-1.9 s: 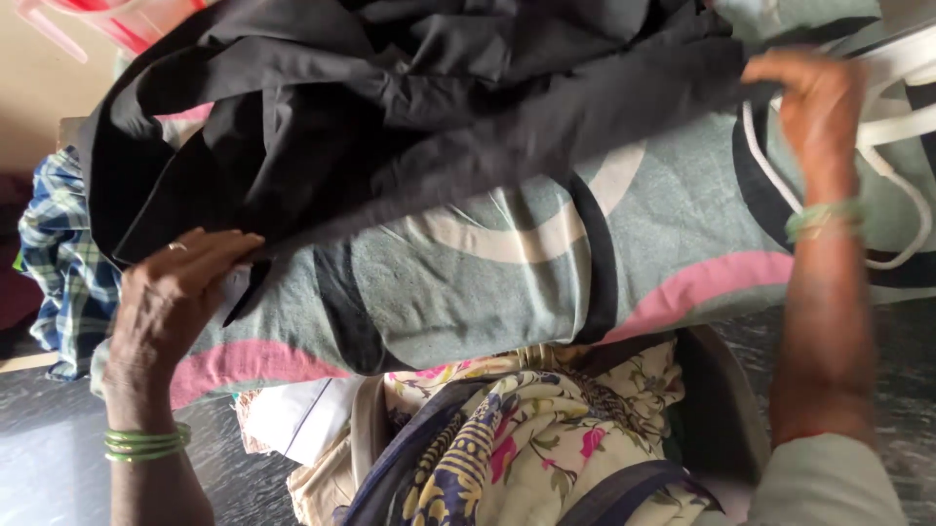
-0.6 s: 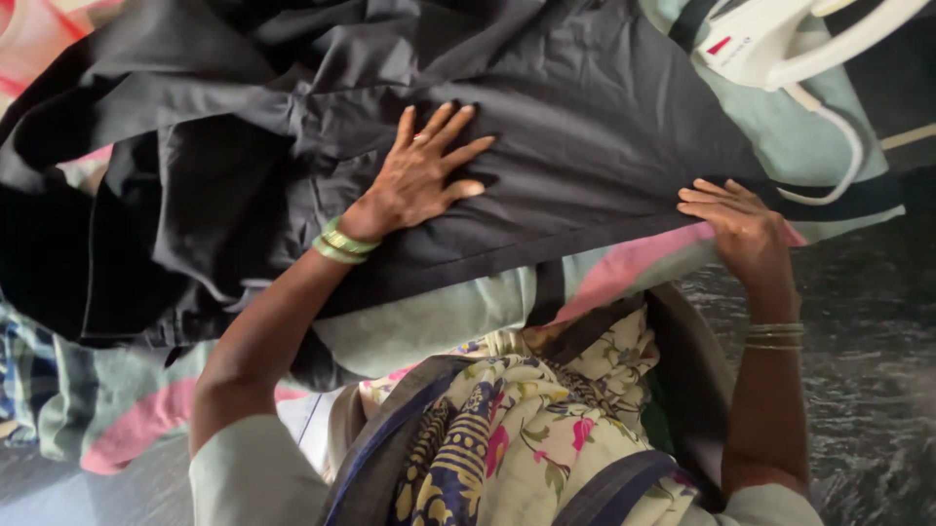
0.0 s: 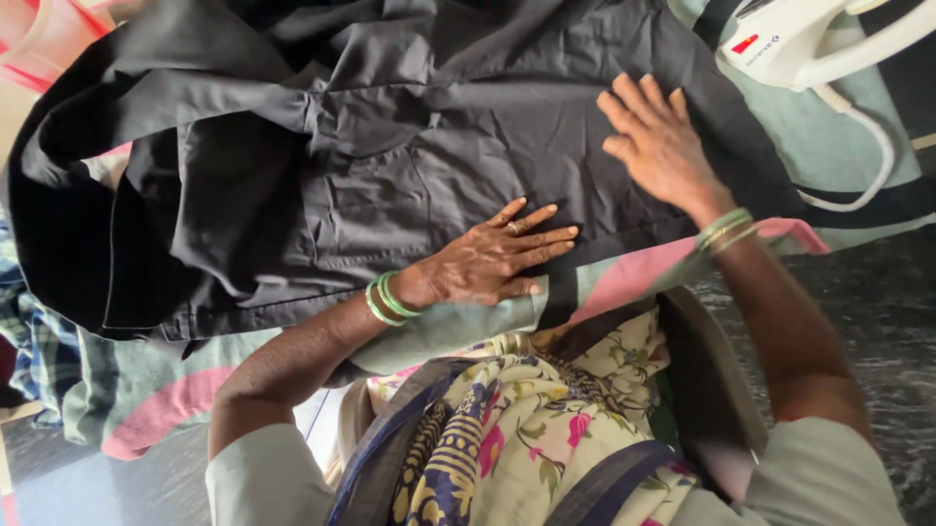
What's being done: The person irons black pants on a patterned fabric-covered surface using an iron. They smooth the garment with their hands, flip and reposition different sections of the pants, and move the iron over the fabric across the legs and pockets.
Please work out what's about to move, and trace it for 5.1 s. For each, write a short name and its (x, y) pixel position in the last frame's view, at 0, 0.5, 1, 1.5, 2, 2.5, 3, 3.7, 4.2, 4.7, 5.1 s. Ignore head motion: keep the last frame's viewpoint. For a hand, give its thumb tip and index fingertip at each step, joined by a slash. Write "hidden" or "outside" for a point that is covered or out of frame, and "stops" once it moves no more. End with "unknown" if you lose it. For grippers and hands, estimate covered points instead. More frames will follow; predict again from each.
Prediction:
black garment: (388, 161) (388, 159) (380, 175) (380, 175) (375, 178) (377, 166) (362, 158) stops
white electric iron: (812, 39) (812, 39) (812, 39) (812, 39) (812, 39) (815, 9) outside outside outside (659, 167) (656, 165)
left hand: (543, 290)/(570, 239) (455, 112)/(446, 68) (483, 186)/(495, 141) (538, 272)/(560, 229) (566, 53)/(583, 11) (579, 40)/(604, 8) (601, 46)/(619, 26) (723, 143)/(735, 133) (666, 21)/outside (565, 11)/outside outside
right hand: (596, 155)/(587, 109) (552, 108)/(551, 62) (648, 208)/(659, 159) (653, 231)/(664, 184) (785, 161)/(810, 134) (799, 39)/(814, 32) outside outside outside (664, 185)/(658, 113) (667, 202)/(659, 123)

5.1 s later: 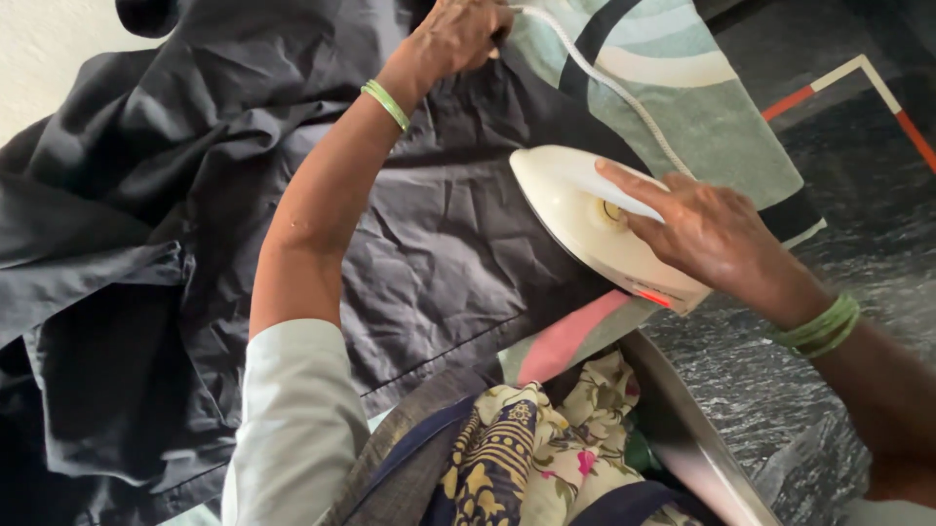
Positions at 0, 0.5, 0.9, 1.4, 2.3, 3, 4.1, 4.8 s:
black garment: (307, 248) (307, 248) (307, 248) (307, 248) (323, 256) (320, 233) (311, 236) (297, 221)
white electric iron: (610, 224) (588, 155) (613, 185) (620, 167) (577, 117) (577, 79) (561, 85) (529, 56)
left hand: (495, 46)/(507, 25) (465, 60)/(474, 37) (488, 207)/(498, 167) (456, 165)/(457, 126) (437, 30)/(427, 15) (380, 50)/(372, 20) (421, 31)/(396, 16) outside
right hand: (630, 228)/(604, 158) (598, 140)/(582, 79) (617, 165)/(608, 113) (635, 147)/(615, 91) (595, 102)/(554, 54) (600, 63)/(554, 12) (591, 75)/(534, 49) (567, 44)/(501, 26)

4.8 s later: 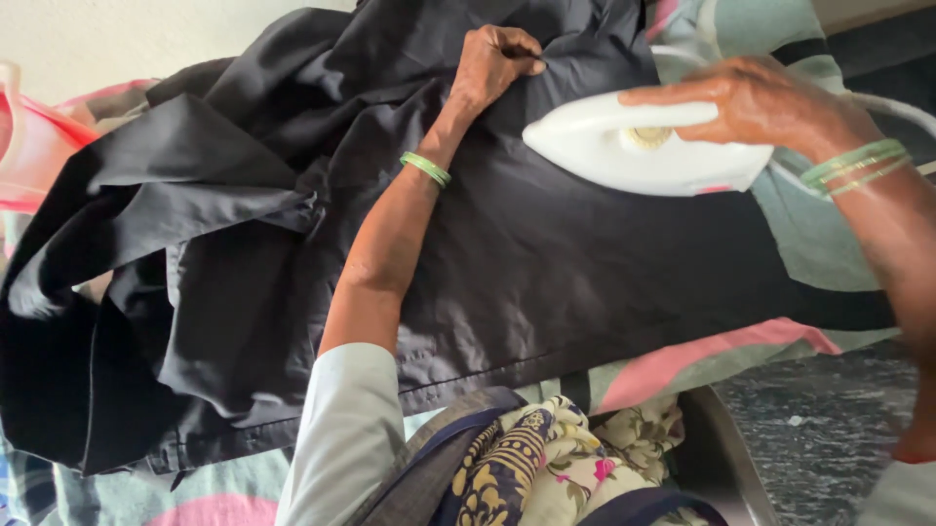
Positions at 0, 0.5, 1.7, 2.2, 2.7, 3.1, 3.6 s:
black garment: (402, 234) (405, 243) (447, 251) stops
white electric iron: (651, 143) (612, 176) (696, 146) (734, 223) (712, 232) (697, 263) hidden
left hand: (540, 68)/(538, 52) (541, 73)/(540, 57) (557, 169)/(554, 130) (556, 171)/(555, 131) (548, 216)/(559, 178) (511, 233)/(520, 195) (488, 203)/(482, 163)
right hand: (686, 141)/(633, 113) (641, 173)/(585, 150) (717, 133)/(726, 104) (765, 215)/(719, 183) (751, 220)/(692, 189) (729, 251)/(680, 221) unknown

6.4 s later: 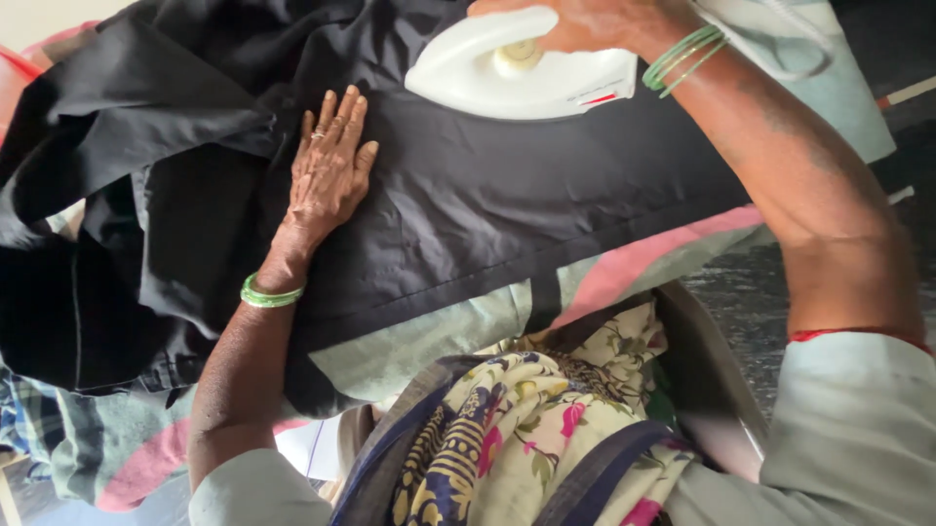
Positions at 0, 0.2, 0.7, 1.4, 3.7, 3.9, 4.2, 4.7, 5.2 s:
white electric iron: hidden (542, 128) (695, 120) (677, 195) (592, 137) (576, 82) (570, 83) (537, 89) (620, 97)
left hand: (373, 145)/(359, 98) (369, 146)/(358, 101) (494, 306)/(510, 261) (466, 323)/(489, 284) (460, 245)/(431, 181) (454, 244)/(426, 177) (449, 188)/(420, 130) (539, 276)/(554, 214) (505, 207)/(513, 154)

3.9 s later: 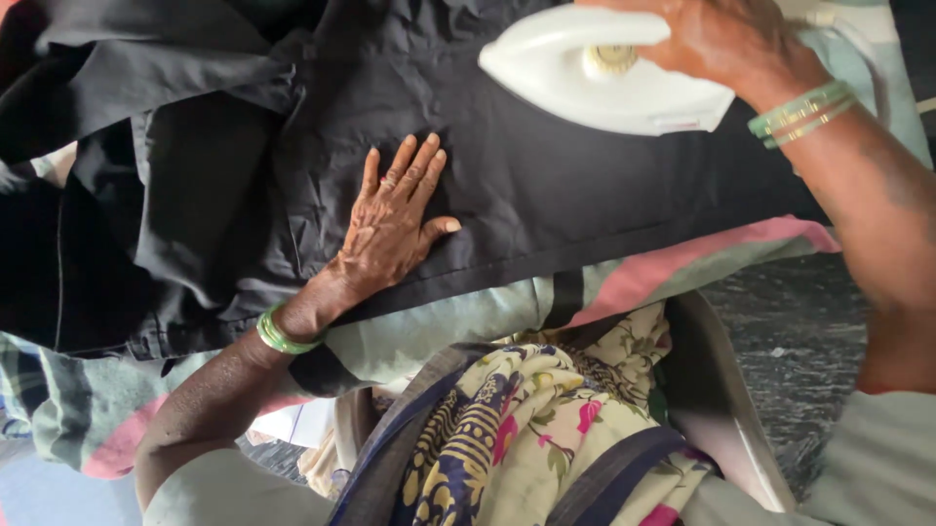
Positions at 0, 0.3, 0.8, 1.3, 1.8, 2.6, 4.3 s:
white electric iron: (608, 70) (602, 70) (567, 73) (653, 91) (625, 231) (671, 104) hidden
left hand: (459, 226)/(438, 153) (461, 167)/(439, 102) (543, 270)/(567, 207) (517, 194)/(532, 139) (533, 95)/(548, 47) (536, 43)/(553, 10) outside
right hand: (628, 40)/(630, 9) (613, 46)/(593, 1) (581, 54)/(543, 8) (676, 85)/(637, 33) (657, 224)/(588, 187) (697, 74)/(677, 30) unknown

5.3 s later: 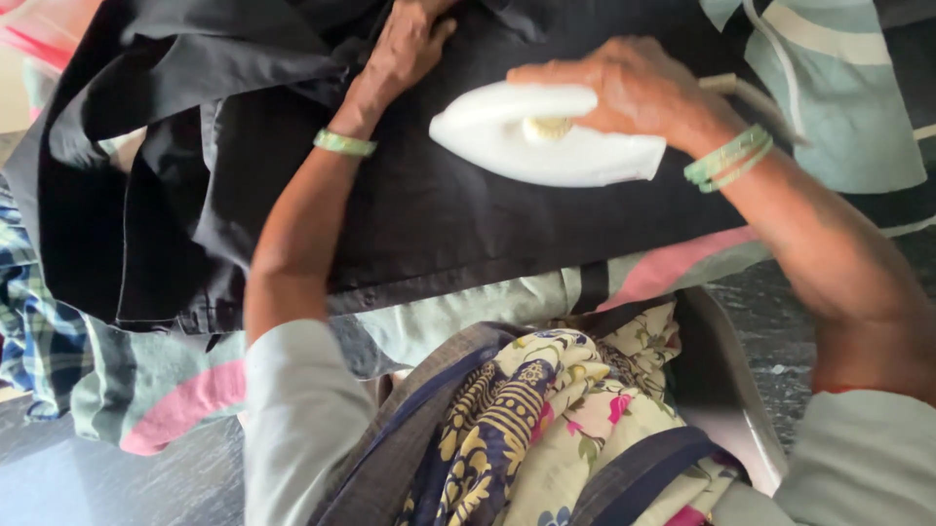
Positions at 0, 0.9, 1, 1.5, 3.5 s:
black garment: (395, 153) (351, 184) (351, 184) (351, 184) (342, 149)
white electric iron: (547, 136) (445, 218) (467, 209) (527, 219) (459, 53)
left hand: (446, 41)/(452, 14) (379, 120)/(385, 95) (367, 119)/(387, 101) (374, 108)/(386, 79) (248, 93)/(254, 65)
right hand: (560, 111)/(519, 76) (492, 195)/(413, 197) (512, 185)/(439, 184) (579, 183)/(512, 210) (474, 16)/outside

